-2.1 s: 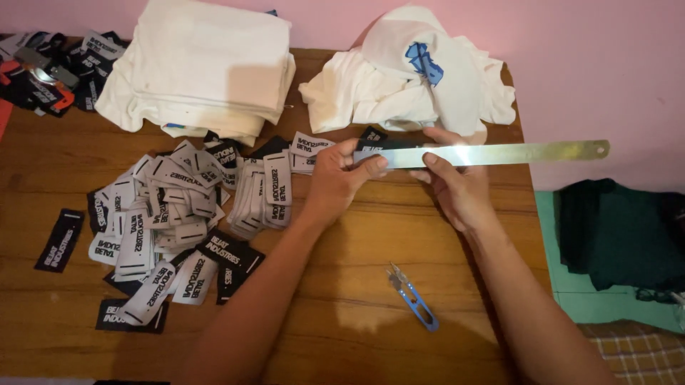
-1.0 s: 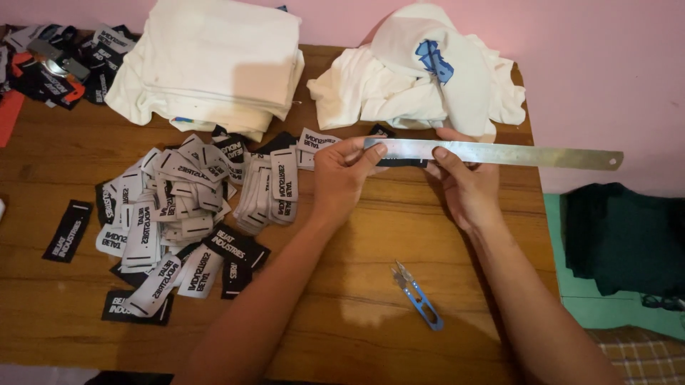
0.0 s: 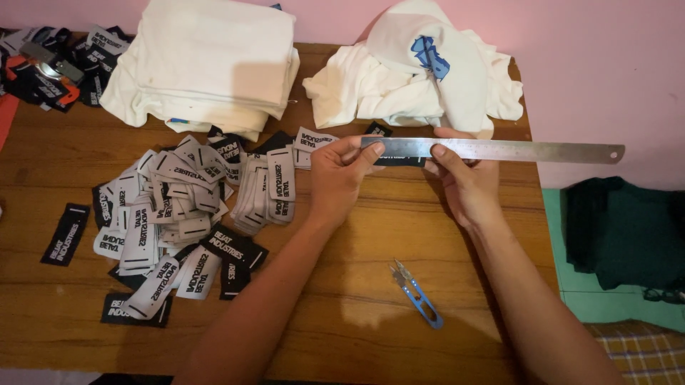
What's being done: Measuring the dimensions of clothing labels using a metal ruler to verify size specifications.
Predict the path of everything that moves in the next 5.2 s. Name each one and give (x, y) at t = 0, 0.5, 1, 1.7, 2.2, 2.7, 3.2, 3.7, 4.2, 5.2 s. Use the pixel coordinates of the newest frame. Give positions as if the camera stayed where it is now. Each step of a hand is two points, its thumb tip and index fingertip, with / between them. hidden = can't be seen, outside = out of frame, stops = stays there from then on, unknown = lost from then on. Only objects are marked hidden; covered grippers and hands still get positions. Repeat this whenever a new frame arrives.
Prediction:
long metal ruler: (492, 151) (493, 150) (495, 150) (480, 161) (483, 158) (516, 146) (506, 148) (493, 148) stops
black clothing label: (395, 157) (395, 156) (396, 155) (383, 153) (386, 155) (389, 172) (379, 156) stops
left hand: (383, 146)/(381, 137) (382, 146)/(380, 137) (388, 146)/(380, 137) (382, 145)/(373, 136) (387, 145)/(378, 134) (392, 173)/(396, 162) (388, 154)/(378, 138) (381, 139)/(375, 127) stops
right hand: (433, 147)/(438, 129) (432, 146)/(438, 127) (434, 145)/(442, 127) (424, 147)/(433, 132) (423, 148)/(431, 135) (412, 162)/(421, 138) (431, 146)/(435, 132) (437, 141)/(442, 127) stops

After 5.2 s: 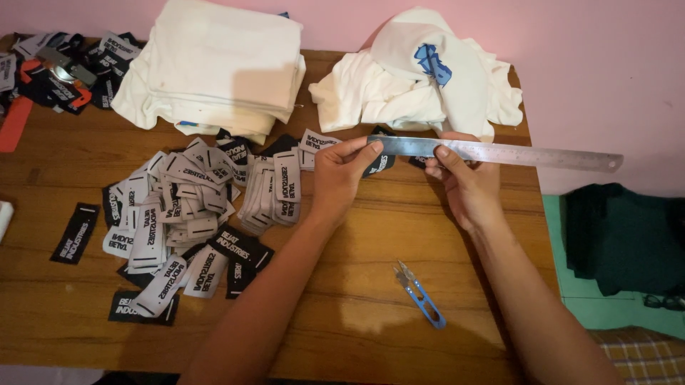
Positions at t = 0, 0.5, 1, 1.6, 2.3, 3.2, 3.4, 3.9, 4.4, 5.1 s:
long metal ruler: (495, 154) (492, 152) (509, 160) (505, 160) (509, 160) (483, 159) (481, 160) (482, 162) (506, 155) (498, 156)
black clothing label: (380, 157) (382, 160) (389, 169) (382, 159) (387, 161) (375, 152) (378, 149) (386, 150) (406, 152) (399, 150)
left hand: (382, 146)/(378, 137) (383, 147)/(378, 138) (394, 153)/(389, 144) (383, 148)/(376, 140) (388, 149)/(373, 137) (373, 147)/(362, 135) (372, 147)/(360, 139) (373, 146)/(359, 137) (390, 158)/(372, 145) (384, 150)/(372, 131)
right hand: (439, 148)/(443, 134) (443, 149)/(447, 136) (456, 155)/(458, 146) (447, 152)/(451, 143) (444, 150)/(448, 141) (429, 153)/(428, 141) (430, 151)/(420, 138) (440, 153)/(421, 123) (444, 150)/(440, 129) (433, 151)/(437, 125)

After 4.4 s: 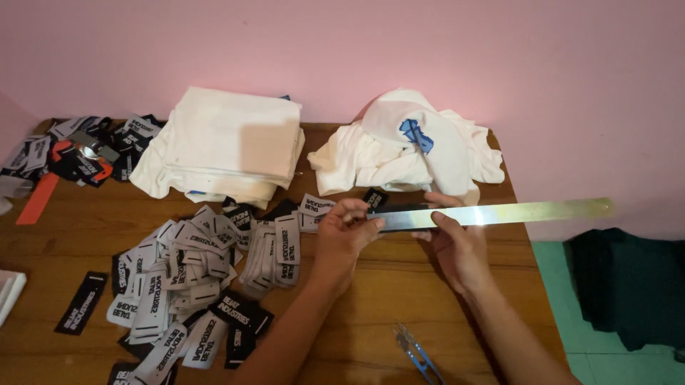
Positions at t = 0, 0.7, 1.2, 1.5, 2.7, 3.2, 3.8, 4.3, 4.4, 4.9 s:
long metal ruler: (490, 215) (482, 216) (476, 216) (477, 217) (484, 216) (483, 216) (481, 215) (486, 217) (493, 215) (681, 134)
black clothing label: (398, 214) (392, 213) (391, 210) (390, 211) (394, 221) (394, 221) (392, 222) (393, 222) (396, 218) (436, 148)
left hand: (384, 220)/(367, 208) (377, 213)/(366, 196) (374, 209)/(370, 201) (377, 211)/(369, 199) (378, 212)/(372, 203) (379, 212)/(372, 204) (377, 212)/(371, 203) (378, 210)/(371, 202) (378, 210)/(370, 201) (393, 131)/(372, 115)
right hand: (433, 211)/(428, 191) (423, 213)/(425, 188) (419, 212)/(420, 190) (421, 213)/(421, 195) (424, 215)/(432, 193) (425, 215)/(435, 193) (424, 215)/(434, 192) (424, 214)/(436, 192) (428, 213)/(442, 191) (510, 137)/(550, 75)

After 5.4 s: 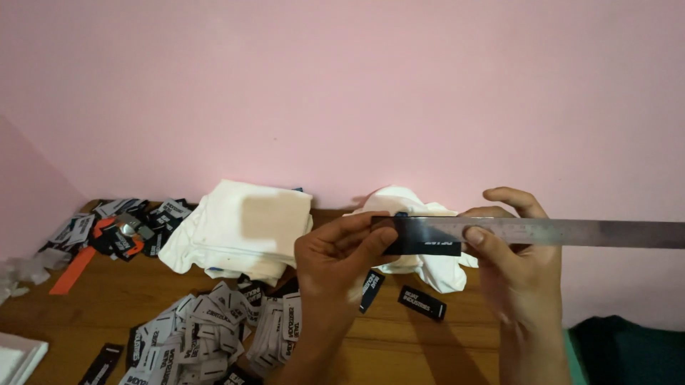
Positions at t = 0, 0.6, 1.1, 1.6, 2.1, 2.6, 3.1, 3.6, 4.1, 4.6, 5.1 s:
long metal ruler: (562, 232) (569, 232) (573, 240) (511, 260) (501, 273) (497, 269) (499, 269) (500, 269) (496, 270) (496, 270) (485, 272)
black clothing label: (420, 244) (435, 241) (438, 246) (389, 257) (419, 288) (426, 289) (416, 277) (424, 276) (415, 288) (428, 301) (412, 296)
left hand: (391, 235)/(383, 214) (407, 246)/(398, 212) (408, 249)/(402, 217) (391, 260)/(394, 244) (412, 287)/(414, 270) (415, 287)/(429, 280) (414, 278)/(413, 269) (410, 284)/(429, 267) (413, 285)/(417, 285) (426, 304)/(419, 300) (376, 280)/(356, 277)
right hand: (467, 233)/(486, 195) (483, 226)/(505, 194) (489, 234)/(512, 201) (500, 254)/(511, 248) (483, 259)/(491, 255) (483, 258)/(489, 254) (483, 258)/(490, 253) (484, 259)/(491, 253) (479, 260)/(485, 255) (479, 261)/(485, 254) (469, 260)/(476, 254)

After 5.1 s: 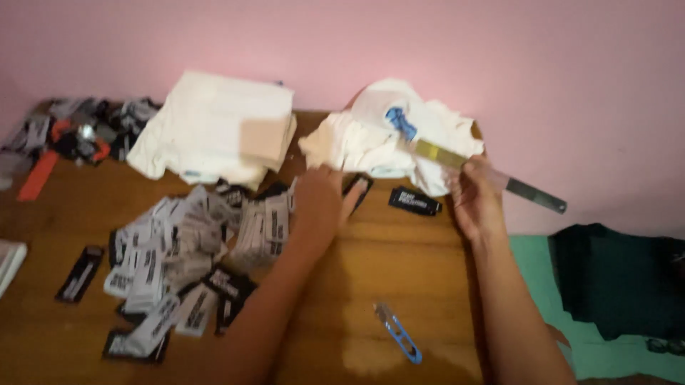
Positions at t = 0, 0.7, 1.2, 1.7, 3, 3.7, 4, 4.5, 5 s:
long metal ruler: (484, 176) (463, 191) (452, 192) (451, 191) (450, 192) (450, 192) (451, 191) stops
black clothing label: (356, 190) (330, 181) (347, 188) (340, 196) (347, 203) (346, 203) (343, 196) (348, 187) (351, 194)
left hand: (366, 183)/(345, 179) (348, 184)/(335, 166) (362, 197)/(356, 186) (350, 184)/(354, 186) (350, 187)/(354, 186) (350, 188)/(355, 189) (349, 186)/(350, 187) (350, 187)/(346, 182) (358, 198)/(353, 186)
right hand: (469, 163)/(478, 157) (424, 184)/(431, 180) (409, 183)/(415, 178) (408, 184)/(416, 178) (403, 185)/(411, 179) stops

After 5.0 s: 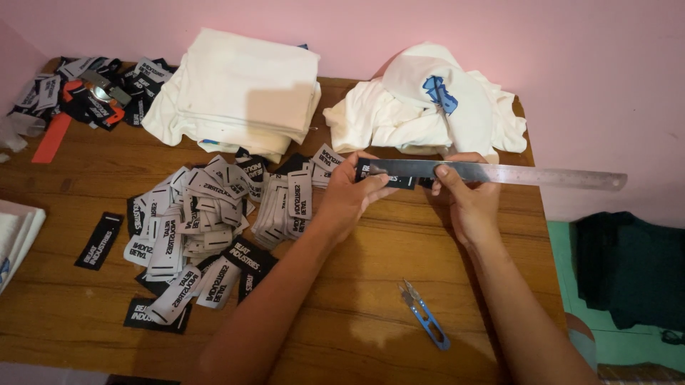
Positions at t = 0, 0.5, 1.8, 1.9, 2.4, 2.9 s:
long metal ruler: (498, 173) (494, 173) (492, 172) (493, 172) (469, 164) (488, 163)
black clothing label: (386, 174) (400, 177) (398, 180) (397, 180) (380, 163) (383, 170)
left hand: (387, 178)/(382, 164) (379, 185)/(399, 156) (352, 153)/(408, 163) (385, 170)/(406, 163) (364, 149)/(386, 144) (304, 129)/(387, 137)
right hand: (437, 166)/(446, 160) (437, 165)/(446, 158) (437, 169)/(445, 162) (437, 168)/(446, 161) (465, 152)/(465, 153) (470, 152)/(477, 151)

